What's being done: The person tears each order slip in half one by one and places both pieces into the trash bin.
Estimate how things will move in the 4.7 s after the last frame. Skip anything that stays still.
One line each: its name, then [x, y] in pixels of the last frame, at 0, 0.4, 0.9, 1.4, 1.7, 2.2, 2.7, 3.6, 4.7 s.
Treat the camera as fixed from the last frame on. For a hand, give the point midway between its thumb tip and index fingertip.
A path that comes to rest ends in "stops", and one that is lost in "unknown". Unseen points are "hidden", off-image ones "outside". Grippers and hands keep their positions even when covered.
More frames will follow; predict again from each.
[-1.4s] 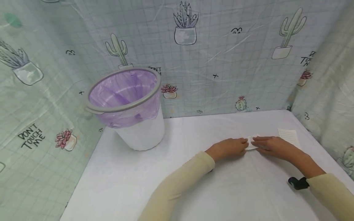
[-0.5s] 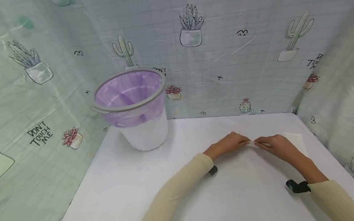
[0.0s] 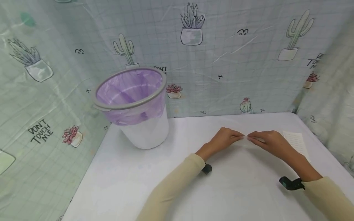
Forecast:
white paper order slip: [246, 139] [241, 139] [235, 138] [229, 138] [226, 136] [223, 135] [218, 133] [214, 131] [188, 125]
left hand: [243, 138] [238, 135] [232, 135] [227, 133] [225, 131] [222, 128] [216, 126] [210, 121] [190, 115]
right hand: [249, 141] [244, 138] [238, 137] [232, 135] [229, 133] [226, 130] [222, 127] [220, 125] [225, 123]

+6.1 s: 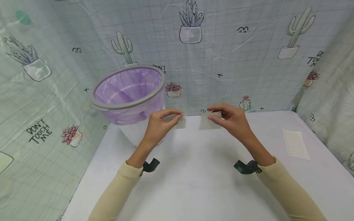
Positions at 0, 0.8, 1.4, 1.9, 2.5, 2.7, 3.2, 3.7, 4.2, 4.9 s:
white paper order slip: [179, 122] [173, 117] [168, 113] [165, 110] [157, 103] [155, 103] [147, 99] [140, 92] [134, 84] [124, 78]
torn half of white order slip: [210, 122] [194, 115] [186, 113] [182, 110] [174, 104] [173, 103] [164, 98] [159, 92] [153, 85] [145, 79]
left hand: [181, 115] [175, 111] [169, 106] [166, 103] [157, 96] [155, 95] [147, 91] [142, 83] [136, 75] [128, 68]
right hand: [209, 115] [196, 110] [188, 107] [184, 104] [176, 98] [174, 96] [168, 90] [161, 84] [155, 78] [146, 68]

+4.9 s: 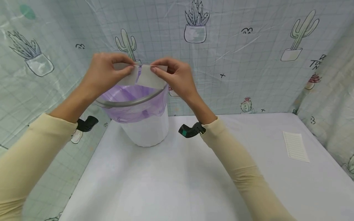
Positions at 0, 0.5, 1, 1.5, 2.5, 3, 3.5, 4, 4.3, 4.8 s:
white paper order slip: [129, 76] [125, 79] [121, 79] [122, 82] hidden hidden hidden hidden hidden hidden
left hand: [133, 66] [131, 69] [131, 68] [130, 72] [135, 68] [146, 76] [155, 93] [163, 115] [166, 124] [179, 128]
right hand: [151, 67] [141, 66] [140, 68] [142, 72] [148, 72] [169, 80] [184, 109] [195, 121] [201, 125] [220, 132]

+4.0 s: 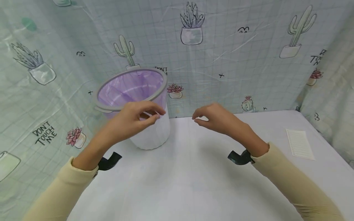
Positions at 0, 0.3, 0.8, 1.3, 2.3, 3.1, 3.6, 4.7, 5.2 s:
white paper order slip: [300, 144] [300, 144] [300, 144] [300, 144] [300, 144] [300, 144] [300, 144] [293, 140] [276, 150]
left hand: [160, 116] [164, 125] [177, 129] [186, 135] [212, 137] [238, 146] [254, 149] [274, 147] [275, 151]
right hand: [193, 122] [200, 126] [219, 132] [239, 137] [264, 142] [286, 147] [295, 144] [292, 149] [283, 156]

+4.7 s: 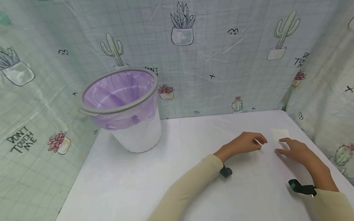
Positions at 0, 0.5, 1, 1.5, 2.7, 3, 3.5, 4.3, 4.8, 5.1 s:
white paper order slip: [282, 140] [267, 150] [266, 150] [265, 152] [259, 150] [255, 148] [249, 146] [247, 149] [244, 145] [244, 144]
left hand: [263, 146] [263, 149] [262, 154] [261, 156] [259, 146] [253, 142] [247, 140] [245, 141] [242, 139] [241, 136]
right hand: [279, 147] [271, 154] [272, 154] [270, 155] [263, 146] [262, 144] [252, 141] [249, 142] [246, 139] [245, 137]

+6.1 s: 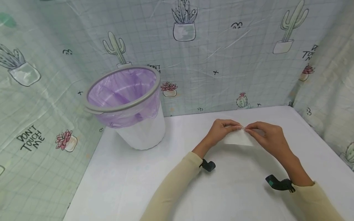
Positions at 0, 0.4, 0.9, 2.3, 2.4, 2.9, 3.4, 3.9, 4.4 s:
white paper order slip: [241, 138] [220, 127] [216, 128] [204, 127] [204, 127] [203, 127] [200, 126] [195, 127] [188, 127]
torn half of white order slip: hidden [261, 136] [256, 132] [247, 131] [246, 130] [242, 130] [235, 127] [226, 126] [214, 125]
left hand: [239, 126] [223, 118] [220, 118] [207, 119] [207, 119] [206, 119] [203, 118] [197, 119] [190, 119]
right hand: [248, 130] [256, 130] [250, 130] [244, 130] [242, 129] [237, 127] [229, 122] [220, 120] [208, 119]

